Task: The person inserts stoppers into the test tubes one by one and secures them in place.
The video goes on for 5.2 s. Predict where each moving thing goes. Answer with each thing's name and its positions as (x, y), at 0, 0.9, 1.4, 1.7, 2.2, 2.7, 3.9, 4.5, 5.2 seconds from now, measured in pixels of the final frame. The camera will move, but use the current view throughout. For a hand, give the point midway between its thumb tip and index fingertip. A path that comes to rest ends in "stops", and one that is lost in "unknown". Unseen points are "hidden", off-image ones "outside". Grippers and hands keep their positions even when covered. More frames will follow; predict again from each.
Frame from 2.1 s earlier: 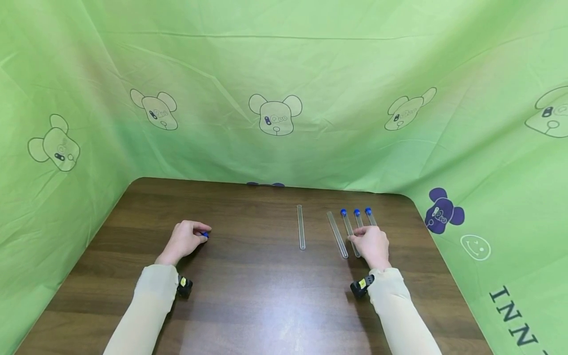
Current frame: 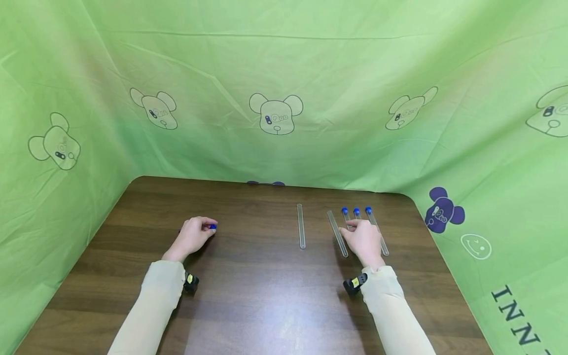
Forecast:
clear test tube: (337, 234) (337, 234) (337, 234) (335, 234) (334, 234) (335, 233) (325, 231) (314, 227) (304, 230)
blue stopper: (213, 227) (228, 221) (239, 220) (244, 220) (249, 220) (251, 218) (254, 214) (259, 213) (265, 213)
left hand: (231, 227) (247, 222) (258, 221) (263, 220) (267, 221) (268, 219) (272, 213) (276, 210) (282, 208)
right hand: (358, 225) (352, 225) (349, 227) (348, 228) (349, 229) (348, 227) (340, 224) (328, 221) (319, 224)

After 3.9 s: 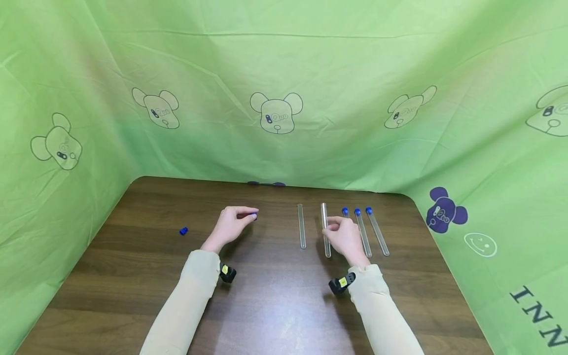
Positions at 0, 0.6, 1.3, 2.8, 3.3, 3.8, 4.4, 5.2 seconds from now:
clear test tube: (326, 231) (315, 227) (305, 230) (286, 238) (283, 241) (281, 240) stops
blue stopper: (255, 214) (260, 213) (265, 213) (271, 208) (273, 207) (272, 208) (274, 206) (275, 203)
left hand: (272, 213) (277, 210) (282, 208) (288, 203) (290, 203) (289, 204) (293, 206) (295, 206)
right hand: (340, 224) (329, 221) (319, 224) (298, 231) (296, 236) stops

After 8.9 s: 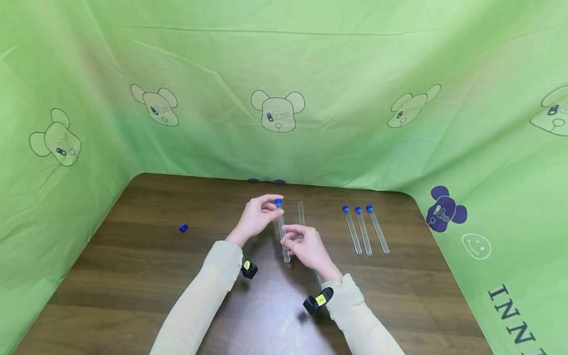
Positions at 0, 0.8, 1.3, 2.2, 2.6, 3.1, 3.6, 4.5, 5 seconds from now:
clear test tube: (283, 233) (290, 228) (300, 227) (317, 225) (323, 225) (327, 226) (329, 227) (332, 227) (333, 232)
blue stopper: (279, 202) (287, 198) (299, 197) (317, 196) (324, 197) (328, 199) (330, 201) (333, 202) (332, 208)
left hand: (299, 204) (291, 203) (285, 204) (274, 208) (266, 212) (254, 213) (225, 209) (201, 218) (199, 228)
right hand: (298, 235) (305, 231) (315, 230) (332, 227) (338, 227) (341, 228) (343, 228) (347, 229) (347, 233)

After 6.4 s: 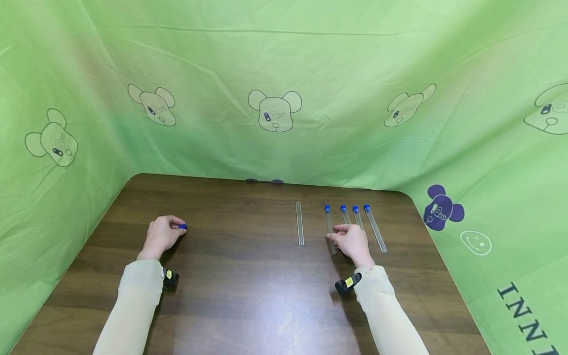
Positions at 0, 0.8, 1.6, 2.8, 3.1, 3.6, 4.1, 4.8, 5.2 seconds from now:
blue stopper: (183, 227) (186, 227) (193, 223) (212, 215) (216, 217) (221, 214) (227, 213) (232, 211) (235, 211)
left hand: (200, 228) (203, 228) (211, 224) (230, 216) (235, 215) (240, 214) (245, 213) (251, 211) (253, 211)
right hand: (347, 231) (349, 227) (341, 217) (319, 221) (315, 223) (312, 222) (312, 222) (315, 222) (318, 222)

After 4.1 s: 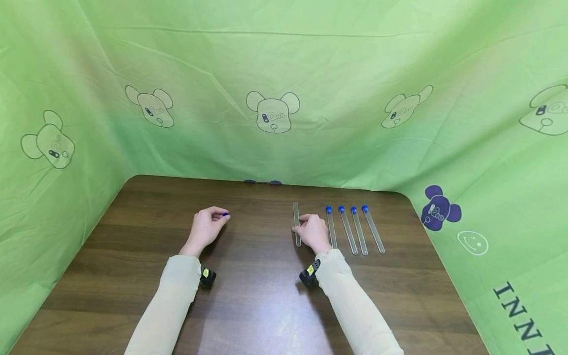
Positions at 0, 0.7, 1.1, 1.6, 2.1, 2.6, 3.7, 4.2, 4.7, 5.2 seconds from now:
clear test tube: (296, 224) (298, 224) (300, 224) (302, 222) (297, 221) (295, 222) (288, 227) (286, 231) (283, 233) (280, 236)
blue stopper: (225, 214) (230, 213) (234, 212) (236, 211) (237, 209) (241, 206) (246, 203) (251, 204) (255, 205) (260, 207)
left hand: (243, 214) (249, 212) (251, 212) (254, 211) (255, 208) (258, 206) (263, 201) (268, 201) (272, 200) (275, 203)
right hand: (311, 223) (313, 223) (316, 223) (316, 221) (311, 220) (309, 221) (302, 226) (300, 229) (297, 232) (294, 234)

